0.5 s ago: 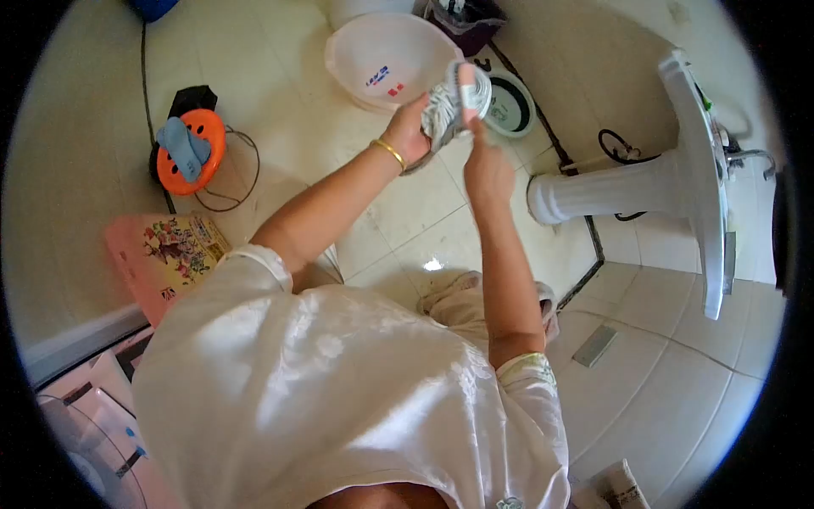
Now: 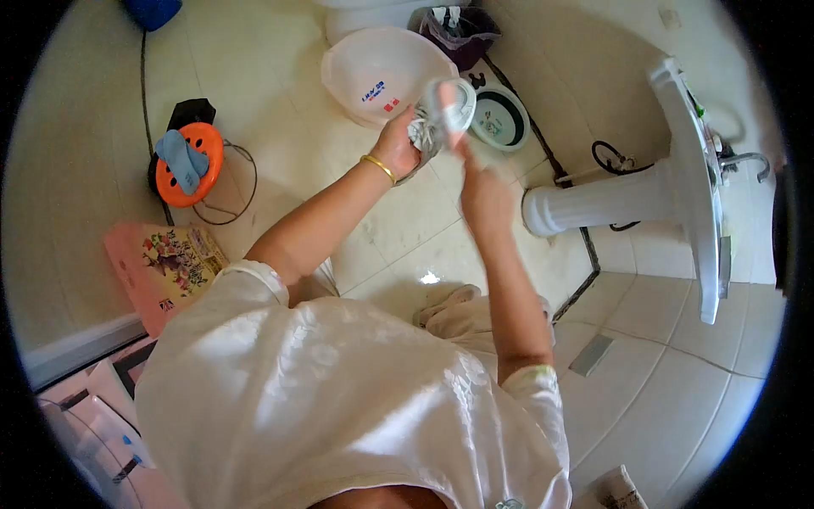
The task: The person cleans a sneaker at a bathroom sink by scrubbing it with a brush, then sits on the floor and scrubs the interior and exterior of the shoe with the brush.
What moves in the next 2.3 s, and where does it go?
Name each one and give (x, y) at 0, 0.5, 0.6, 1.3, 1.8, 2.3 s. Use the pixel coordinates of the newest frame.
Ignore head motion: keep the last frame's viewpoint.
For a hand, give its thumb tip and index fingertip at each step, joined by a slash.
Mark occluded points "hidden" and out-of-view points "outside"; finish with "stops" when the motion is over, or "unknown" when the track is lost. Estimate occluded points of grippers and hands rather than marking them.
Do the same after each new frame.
white and gray sneaker: (436, 123) (442, 127) (445, 129) (416, 121) stops
pink scrub brush: (453, 122) (464, 125) (485, 109) (453, 136) (426, 147) (463, 138)
left hand: (414, 104)/(436, 101) (418, 107)/(447, 109) (431, 109)/(453, 112) (442, 145)/(442, 140) (441, 148)/(442, 144) (447, 164)/(449, 145)
right hand: (475, 176)/(465, 143) (470, 179)/(467, 147) (493, 149)/(498, 125) (486, 187)/(475, 148) (475, 194)/(463, 158) (482, 178)/(478, 148)

